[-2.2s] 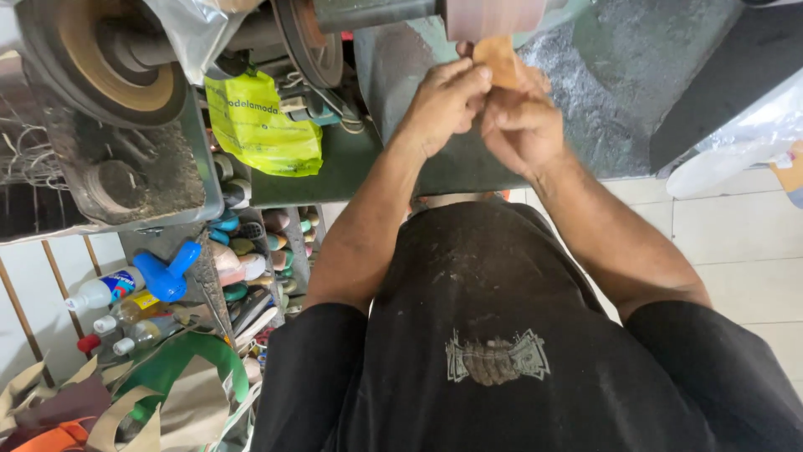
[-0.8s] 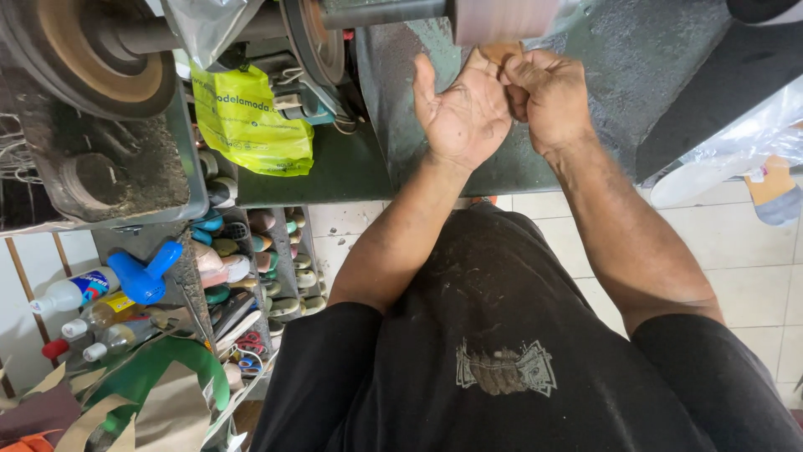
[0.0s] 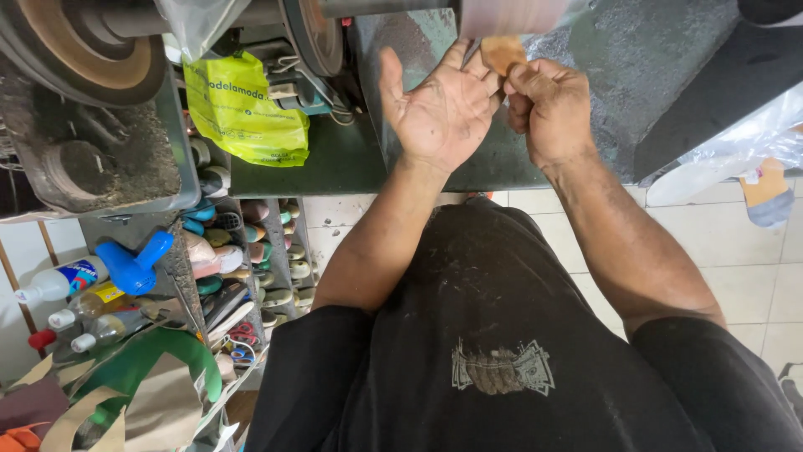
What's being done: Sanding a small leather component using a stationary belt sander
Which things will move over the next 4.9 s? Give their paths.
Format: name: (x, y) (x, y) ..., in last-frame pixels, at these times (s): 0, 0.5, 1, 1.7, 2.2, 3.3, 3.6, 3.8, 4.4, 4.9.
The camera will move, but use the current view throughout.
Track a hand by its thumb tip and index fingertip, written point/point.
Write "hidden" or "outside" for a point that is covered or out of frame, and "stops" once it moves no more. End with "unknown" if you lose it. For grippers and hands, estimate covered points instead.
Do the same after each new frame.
small tan leather piece: (502, 53) (500, 44) (497, 61) (497, 103) (497, 78) (500, 47) (501, 32) (500, 41) (496, 50) (521, 72)
left hand: (386, 56)/(464, 40) (396, 39)/(475, 20) (394, 70)/(455, 51) (485, 135)/(471, 60) (488, 105)/(489, 117) (502, 66)/(506, 81) (504, 39)/(508, 50) (505, 54)/(511, 66) (505, 68)/(510, 72) (495, 108)/(481, 118)
right hand: (516, 67)/(515, 94) (508, 42)/(506, 70) (508, 70)/(509, 100) (515, 120)/(528, 145) (509, 74)/(507, 92) (510, 108)/(487, 46) (511, 84)/(489, 44) (510, 105)/(486, 30) (535, 106)/(507, 40) (546, 109)/(530, 101)

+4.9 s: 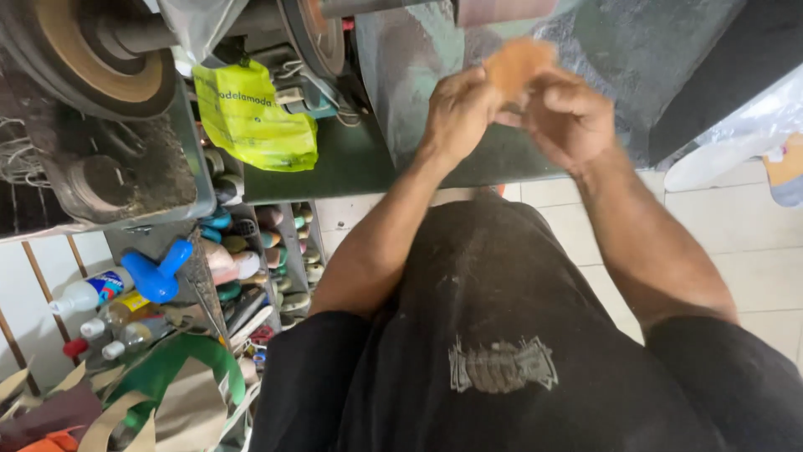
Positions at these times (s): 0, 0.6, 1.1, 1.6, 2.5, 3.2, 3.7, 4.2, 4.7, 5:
small tan leather piece: (517, 65) (510, 58) (499, 42) (500, 45) (492, 40) (495, 49) (477, 75) (470, 40) (468, 52) (469, 103)
left hand: (493, 102)/(480, 113) (483, 99)/(514, 57) (457, 76)/(504, 42) (470, 93)/(493, 52) (472, 94)/(492, 61) (470, 109)/(486, 64) (474, 89)/(476, 100) (464, 49)/(459, 35) (462, 70)/(457, 57) (464, 78)/(468, 60)
right hand: (543, 100)/(527, 94) (514, 78)/(505, 102) (500, 41)/(484, 56) (495, 55)/(488, 82) (496, 41)/(487, 60) (490, 58)/(484, 87) (473, 112)/(476, 131) (472, 93)/(460, 53) (467, 125)/(448, 76) (482, 110)/(479, 124)

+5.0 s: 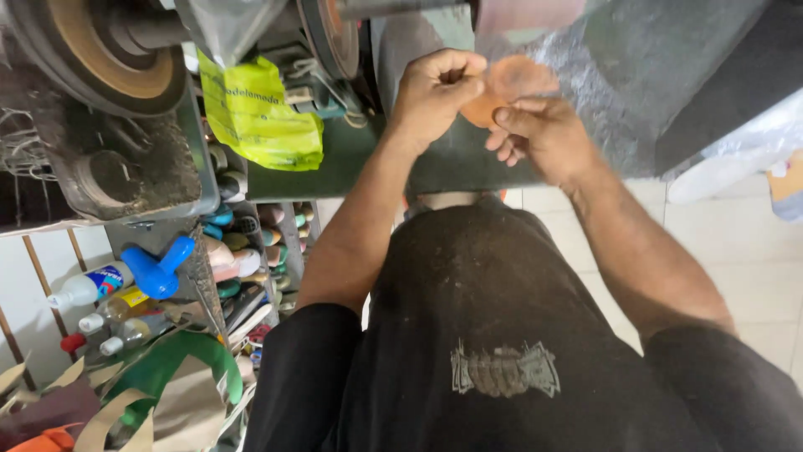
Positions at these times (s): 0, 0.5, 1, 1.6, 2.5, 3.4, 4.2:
small tan leather piece: (483, 107) (490, 45) (492, 45) (494, 61) (476, 128) (464, 19) (486, 48)
left hand: (480, 81)/(484, 64) (484, 91)/(511, 40) (485, 94)/(513, 43) (478, 107)/(513, 52) (470, 94)/(484, 79) (466, 38)/(462, 26) (478, 72)/(480, 72)
right hand: (497, 115)/(493, 129) (499, 44)/(490, 70) (498, 53)/(493, 77) (499, 79)/(497, 110) (493, 138)/(493, 154) (481, 77)/(455, 33) (484, 109)/(491, 84)

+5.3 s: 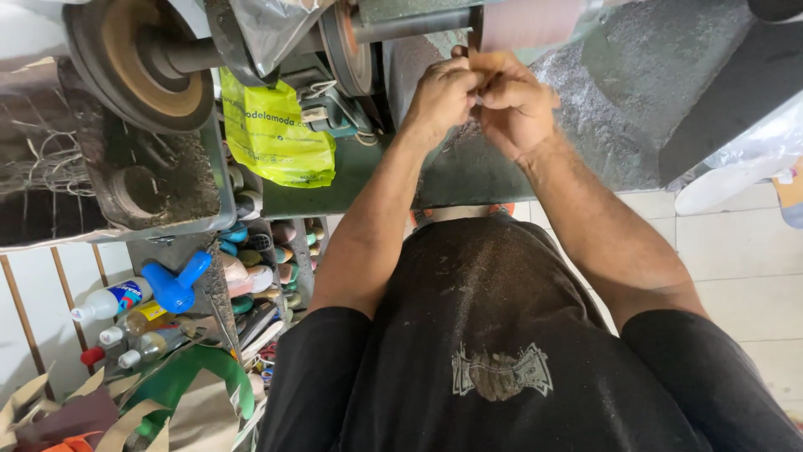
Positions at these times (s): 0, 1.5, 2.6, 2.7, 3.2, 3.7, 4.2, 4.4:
small tan leather piece: (489, 60) (496, 119) (489, 76) (494, 98) (489, 82) (494, 71) (496, 119) (503, 125)
left hand: (468, 96)/(467, 104) (485, 134)/(490, 151) (488, 99)/(491, 118) (484, 125)/(488, 143) (479, 101)/(481, 119) (489, 83)/(482, 102) (483, 143)/(460, 159) (478, 124)/(480, 128)
right hand: (483, 99)/(470, 65) (508, 106)/(497, 102) (494, 152)/(483, 77) (501, 171)/(478, 112) (486, 142)/(479, 106) (488, 120)/(479, 87) (496, 120)/(489, 132) (501, 134)/(504, 134)

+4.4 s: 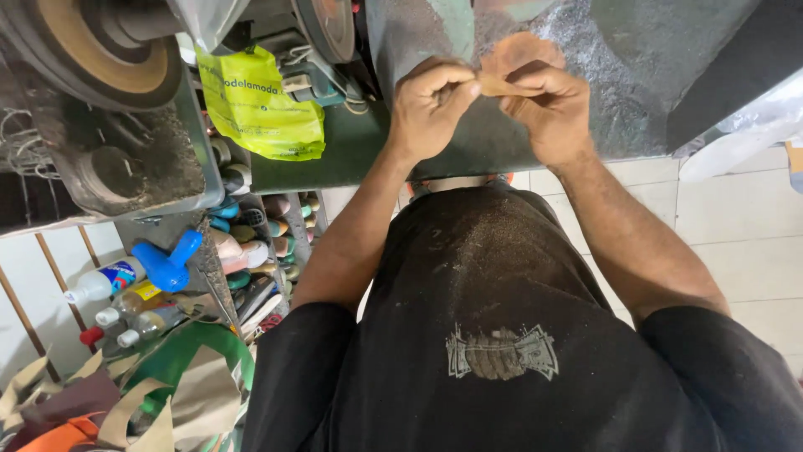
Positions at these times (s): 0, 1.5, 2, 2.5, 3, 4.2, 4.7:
small tan leather piece: (502, 84) (469, 12) (468, 12) (470, 51) (475, 35) (485, 10) (484, 56)
left hand: (474, 85)/(476, 89) (386, 36)/outside (382, 33)/outside (456, 77)/(467, 30) (469, 57)/(475, 71) (475, 10)/(485, 24) (478, 76)/(476, 102)
right hand: (500, 95)/(503, 95) (478, 24)/(481, 49) (477, 24)/(476, 42) (477, 77)/(487, 111) (471, 47)/(463, 74) (501, 57)/(472, 16) (498, 78)/(502, 109)

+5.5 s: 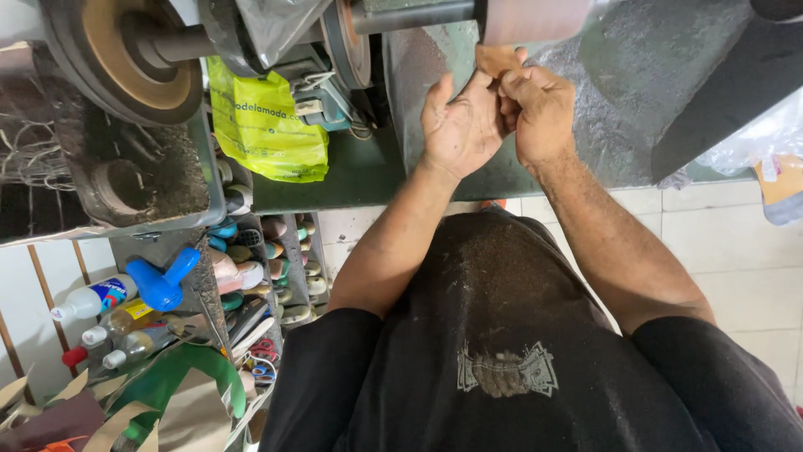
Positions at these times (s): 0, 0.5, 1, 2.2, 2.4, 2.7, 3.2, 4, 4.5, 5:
small tan leather piece: (497, 60) (493, 64) (498, 62) (489, 67) (490, 119) (495, 117) (490, 115) (496, 59) (497, 64) (502, 69)
left hand: (447, 76)/(524, 53) (441, 83)/(514, 56) (453, 78)/(518, 59) (429, 82)/(494, 57) (472, 117)/(478, 108) (473, 124)/(480, 113) (474, 113)/(478, 94) (480, 52)/(477, 80) (484, 67)/(492, 81) (489, 77)/(495, 94)
right hand: (509, 77)/(506, 99) (505, 84)/(511, 115) (511, 83)/(507, 108) (499, 92)/(504, 119) (505, 130)/(511, 143) (509, 120)/(510, 116) (491, 126)/(495, 127) (480, 103)/(465, 51) (487, 121)/(475, 65) (498, 119)/(482, 93)

